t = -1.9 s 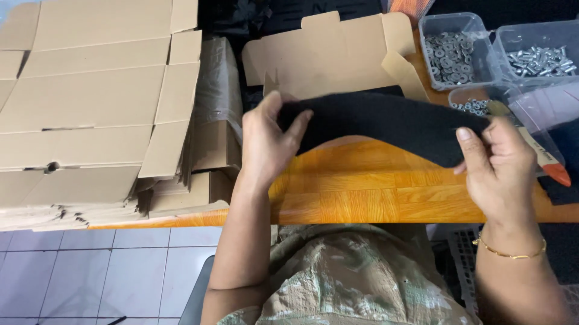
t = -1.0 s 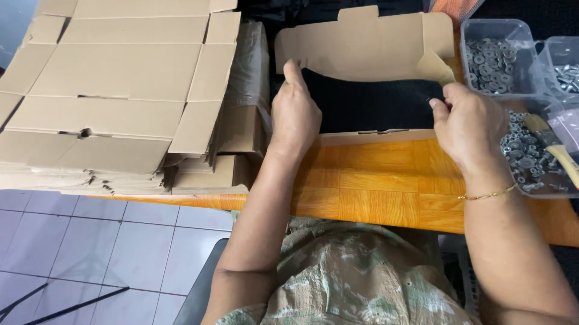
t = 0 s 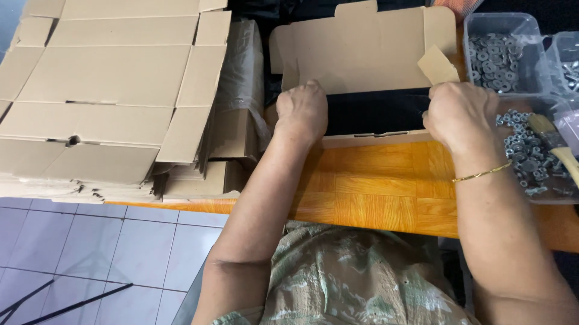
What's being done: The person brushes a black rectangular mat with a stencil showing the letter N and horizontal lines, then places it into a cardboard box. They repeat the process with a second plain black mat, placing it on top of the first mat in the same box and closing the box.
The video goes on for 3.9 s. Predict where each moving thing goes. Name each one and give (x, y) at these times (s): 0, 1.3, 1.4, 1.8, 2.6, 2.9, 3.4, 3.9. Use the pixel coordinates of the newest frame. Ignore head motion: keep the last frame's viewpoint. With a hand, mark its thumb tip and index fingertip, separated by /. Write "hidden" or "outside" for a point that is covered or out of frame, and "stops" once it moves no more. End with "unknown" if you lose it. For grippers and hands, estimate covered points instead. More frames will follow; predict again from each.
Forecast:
plain black mat: (375, 113) (372, 111) (372, 111) (373, 114) (373, 118) (373, 120) (370, 125) (370, 127)
left hand: (309, 117)/(311, 97) (306, 114)/(311, 114) (308, 111)/(308, 111) (317, 116)/(314, 112) (339, 126)/(338, 107) (342, 129)/(340, 103) (343, 132)/(344, 106) (343, 129)/(344, 107)
right hand: (429, 115)/(432, 113) (443, 112)/(443, 107) (440, 108)/(441, 105) (433, 112)/(431, 99) (419, 117)/(419, 108) (417, 118)/(415, 109) (394, 111)/(393, 105) (395, 120)/(398, 119)

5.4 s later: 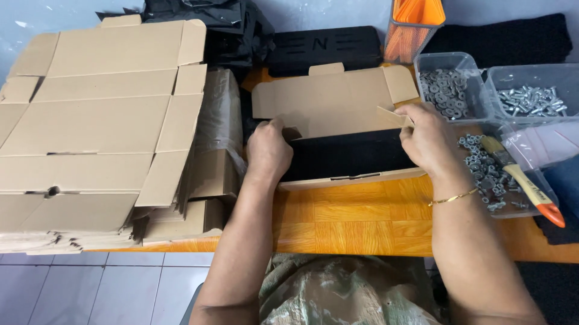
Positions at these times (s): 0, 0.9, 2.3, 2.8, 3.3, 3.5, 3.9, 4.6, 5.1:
brown cardboard mailer box: (342, 129) (344, 130) (346, 134) (346, 135) (345, 131) (345, 128) (344, 115) (356, 109) (361, 134)
plain black mat: (351, 156) (351, 156) (351, 156) (351, 156) (351, 156) (351, 156) (346, 149) (355, 145) (357, 153)
left hand: (276, 143)/(282, 131) (289, 124)/(286, 135) (295, 114)/(286, 129) (290, 130)/(286, 143) (303, 138)/(288, 127) (273, 137)/(277, 124) (275, 112)/(273, 113) (298, 120)/(282, 105) (305, 159)/(294, 135)
right hand: (405, 127)/(396, 112) (394, 130)/(382, 136) (398, 125)/(388, 123) (389, 125)/(395, 125) (383, 134)/(391, 119) (401, 137)/(404, 110) (401, 120)/(424, 95) (469, 88)/(435, 88) (438, 137)/(455, 131)

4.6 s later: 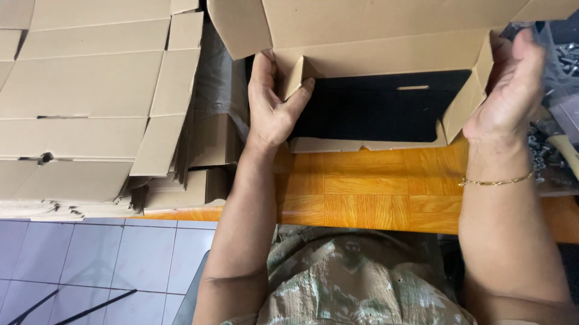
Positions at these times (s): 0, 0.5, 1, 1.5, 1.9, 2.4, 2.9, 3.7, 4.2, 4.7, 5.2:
brown cardboard mailer box: (378, 68) (383, 99) (407, 190) (391, 215) (386, 218) (389, 219) (387, 220) (374, 213) (388, 206) (399, 91) (399, 85)
plain black mat: (375, 112) (376, 122) hidden hidden hidden hidden hidden hidden hidden (380, 155) (380, 155)
left hand: (309, 81)/(290, 63) (315, 128)/(303, 99) (303, 181)/(303, 133) (309, 221)/(310, 153) (308, 217)/(310, 151) (318, 209)/(316, 155) (312, 206)/(318, 152) (302, 144)/(303, 127) (298, 142)/(311, 132) (310, 81)/(307, 91) (323, 95)/(312, 78)
right hand: (530, 38)/(481, 40) (477, 103)/(499, 96) unknown

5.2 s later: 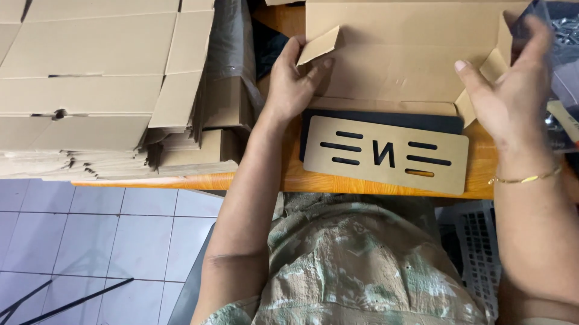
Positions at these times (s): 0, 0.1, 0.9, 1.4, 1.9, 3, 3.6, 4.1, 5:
brown cardboard mailer box: (403, 52) (402, 54) (400, 51) (384, 54) (390, 57) (383, 90) (381, 68) stops
plain black mat: (384, 121) (384, 121) (384, 117) (392, 121) (396, 107) (390, 52) (392, 103) (384, 103) (381, 104)
slotted N stencil plate: (385, 154) (385, 154) (388, 147) (397, 113) (395, 83) hidden hidden hidden hidden
left hand: (330, 64)/(319, 48) (319, 59)/(316, 54) (308, 59)/(309, 64) (305, 44)/(309, 36) (304, 54)/(316, 55) (298, 74)/(295, 83) (297, 67)/(298, 80) (302, 67)/(302, 83) (329, 83)/(317, 60)
right hand: (464, 62)/(521, 20) (466, 76)/(544, 37) (394, 182)/(395, 134) (418, 125)/(412, 111) (422, 89)/(424, 89) (401, 51)/(398, 33) (393, 95)/(385, 75) (383, 97)/(375, 75) (406, 126)/(390, 83)

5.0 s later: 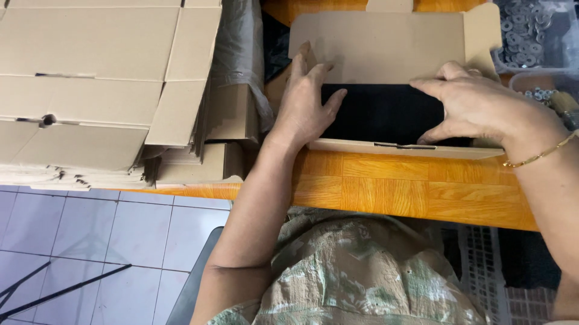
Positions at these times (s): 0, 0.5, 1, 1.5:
left hand: (343, 92)/(332, 65) (331, 76)/(328, 73) (305, 70)/(310, 70) (321, 67)/(288, 58)
right hand: (423, 144)/(409, 94) (420, 145)/(408, 86) (453, 62)/(497, 6) (481, 64)/(490, 42)

